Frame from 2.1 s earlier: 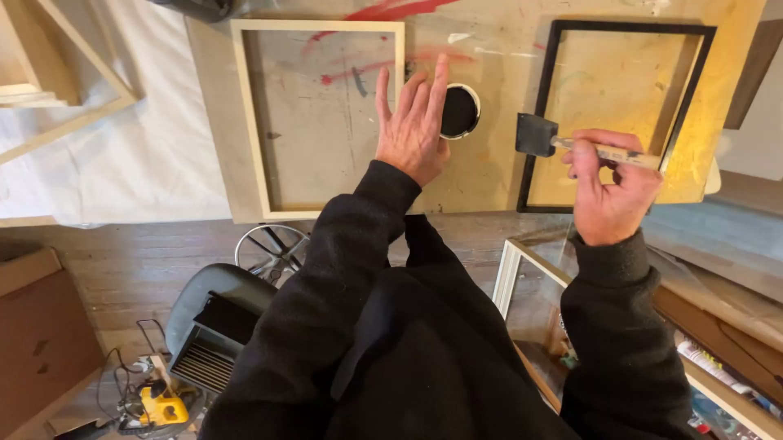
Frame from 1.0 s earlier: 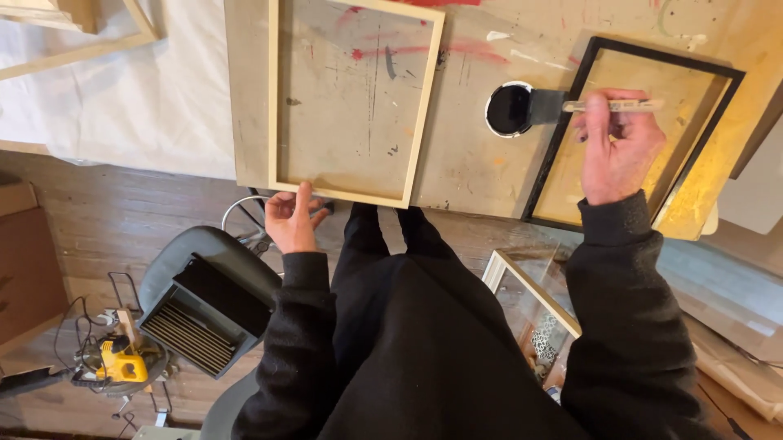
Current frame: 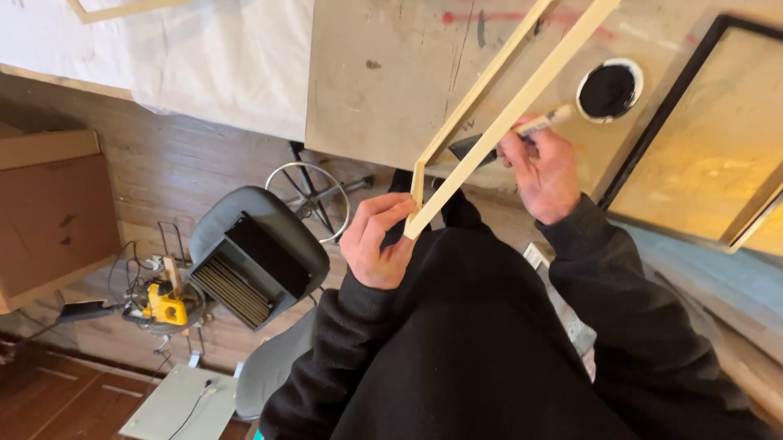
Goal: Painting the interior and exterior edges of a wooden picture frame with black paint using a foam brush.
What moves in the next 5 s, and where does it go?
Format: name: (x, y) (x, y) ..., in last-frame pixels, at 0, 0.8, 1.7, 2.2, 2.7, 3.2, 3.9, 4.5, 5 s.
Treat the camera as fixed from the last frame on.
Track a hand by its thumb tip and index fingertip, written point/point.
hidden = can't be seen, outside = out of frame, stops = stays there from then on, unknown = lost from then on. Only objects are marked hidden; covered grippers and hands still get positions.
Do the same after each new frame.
black foam brush with wooden handle: (508, 136) (460, 146) (517, 83) (553, 72) (541, 54) (535, 60) (534, 58) (485, 131) (474, 148)
light wooden picture frame: (502, 104) (490, 116) stops
right hand: (504, 135)/(502, 130) (461, 140)/(464, 140) (523, 66)/(524, 68) (548, 82)/(559, 71) (532, 75)/(537, 56) (528, 82)/(532, 61) (526, 81)/(532, 58) (498, 144)/(482, 128) (479, 174)/(465, 146)

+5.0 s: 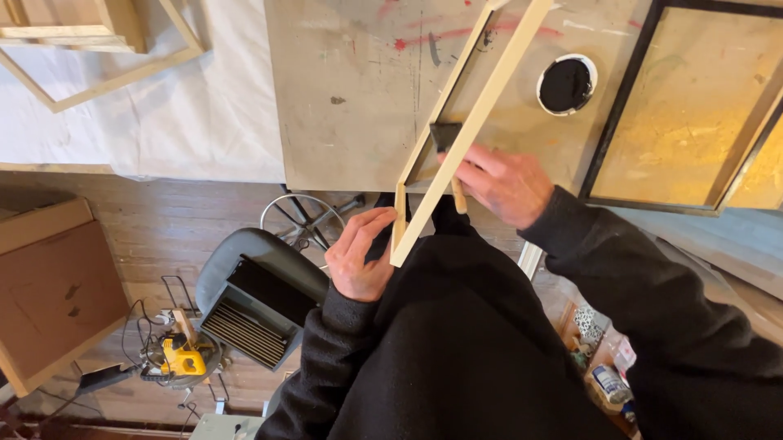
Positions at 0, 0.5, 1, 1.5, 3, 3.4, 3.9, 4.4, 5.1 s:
black foam brush with wooden handle: (450, 159) (449, 176) (437, 197) (434, 209) (584, 64) (576, 114) (481, 151) (464, 149) (491, 113)
light wooden picture frame: (460, 122) (454, 123) (457, 124) (456, 125) (470, 120) (446, 139) (454, 152) (450, 136) (460, 121)
left hand: (398, 231)/(389, 212) (395, 231)/(389, 207) (398, 230)/(390, 210) (396, 229)/(392, 208) (403, 238)/(402, 219) (418, 214)/(413, 164) (440, 208)/(438, 156) (443, 182)/(438, 133) (456, 182)/(454, 141)
right hand: (460, 182)/(441, 159) (464, 189)/(446, 172) (456, 206)/(436, 194) (443, 223)/(430, 209) (573, 60)/(566, 57) (575, 120)/(571, 106) (470, 156)/(473, 148) (446, 154)/(456, 149) (473, 123)/(463, 108)

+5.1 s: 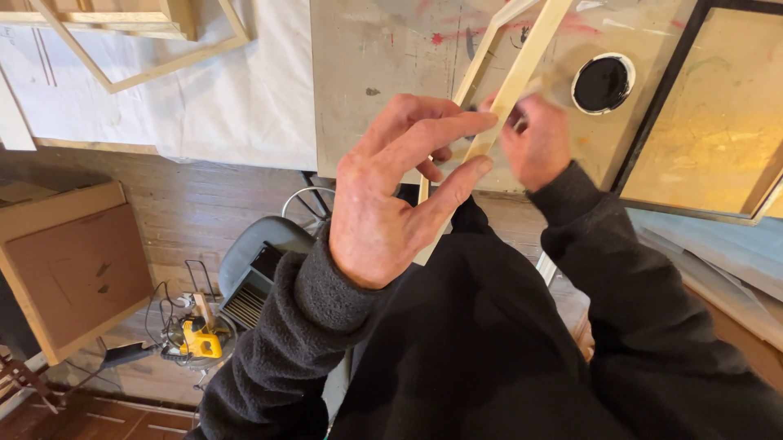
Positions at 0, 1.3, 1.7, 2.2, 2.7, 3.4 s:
black foam brush with wooden handle: (514, 112) (492, 78) (495, 68) (487, 86) (482, 94) hidden
light wooden picture frame: (489, 108) (493, 88) (496, 85) (493, 91) (489, 99) (491, 105)
left hand: (482, 167)/(483, 126) (474, 156)/(490, 105) (477, 153)/(493, 104) (471, 155)/(491, 105) (469, 160)/(489, 111) (470, 167)/(491, 119)
right hand: (495, 122)/(487, 107) (490, 107)/(485, 87) (491, 99)/(487, 78) (489, 118)/(478, 98) (486, 132)/(478, 109) (479, 167)/(465, 154)

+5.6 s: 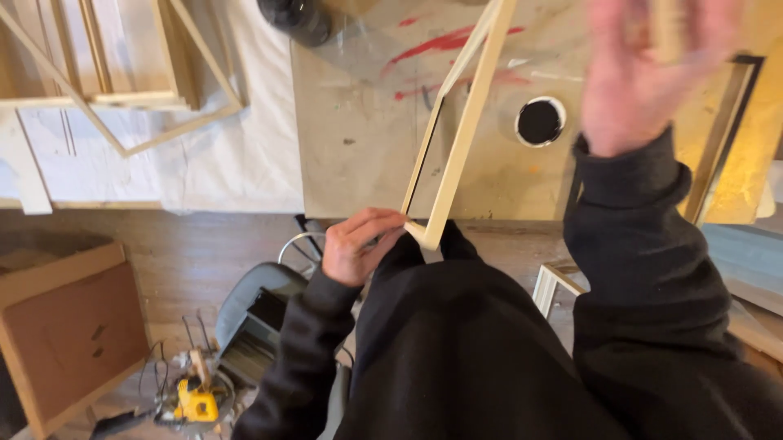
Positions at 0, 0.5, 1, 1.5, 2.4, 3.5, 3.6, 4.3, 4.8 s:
black foam brush with wooden handle: hidden (519, 148) (454, 170) (453, 170) (460, 144) (474, 72) (461, 98) (454, 88) (448, 84)
light wooden picture frame: (455, 128) (435, 136) (432, 141) (431, 135) (427, 126) stops
left hand: (399, 230)/(403, 214) (413, 205)/(419, 180) (420, 194)/(425, 170) (418, 189)/(423, 166) stops

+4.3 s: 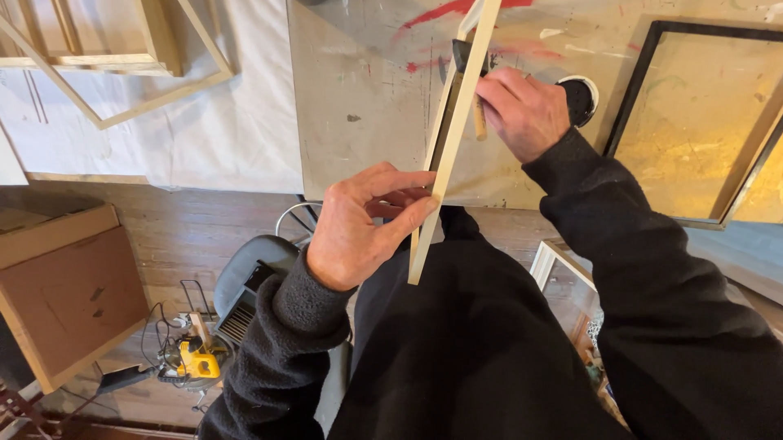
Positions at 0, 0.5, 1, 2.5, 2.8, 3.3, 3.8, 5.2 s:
black foam brush with wooden handle: (472, 83) (467, 79) (463, 81) (458, 181) (469, 153) (462, 179) (475, 127) (563, 44)
left hand: (430, 204)/(435, 179) (430, 205)/(435, 179) (429, 207)/(435, 180) (428, 208)/(433, 182) (430, 211)/(434, 184) (433, 210)/(437, 182) (432, 210)/(436, 183) (412, 252)/(416, 239)
right hand: (477, 99)/(476, 87) (468, 100)/(465, 82) (469, 106)/(463, 91) (453, 183)/(458, 176) (459, 163)/(466, 157) (452, 187)/(457, 177) (473, 131)/(477, 129) (507, 45)/outside

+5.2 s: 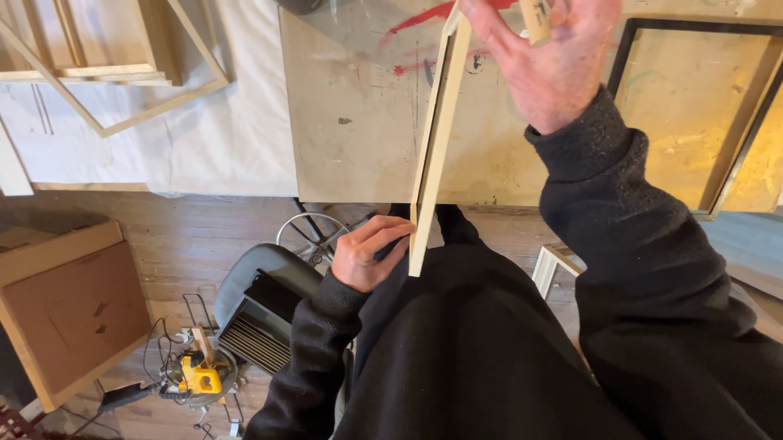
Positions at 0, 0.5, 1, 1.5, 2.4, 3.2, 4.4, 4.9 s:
black foam brush with wooden handle: (535, 17) (506, 102) (444, 71) (459, 70) (524, 142) (460, 175) (487, 96) (465, 120)
light wooden picture frame: (437, 132) (439, 130) (438, 134) (430, 129) (442, 156) (445, 158) (441, 150) (439, 145)
left hand: (407, 239)/(409, 225) (405, 237)/(407, 226) (405, 237)/(407, 224) (405, 237)/(406, 224) (416, 206)/(422, 180) (434, 199)/(440, 177) (429, 190)/(432, 167) (428, 186)/(430, 163)
right hand: (483, 22)/outside (511, 103)/(511, 91) (452, 101)/(441, 75) (459, 99)/(452, 76) (519, 135)/(522, 131) (443, 179)/(443, 161) (476, 110)/(480, 104) (460, 121)/(466, 117)

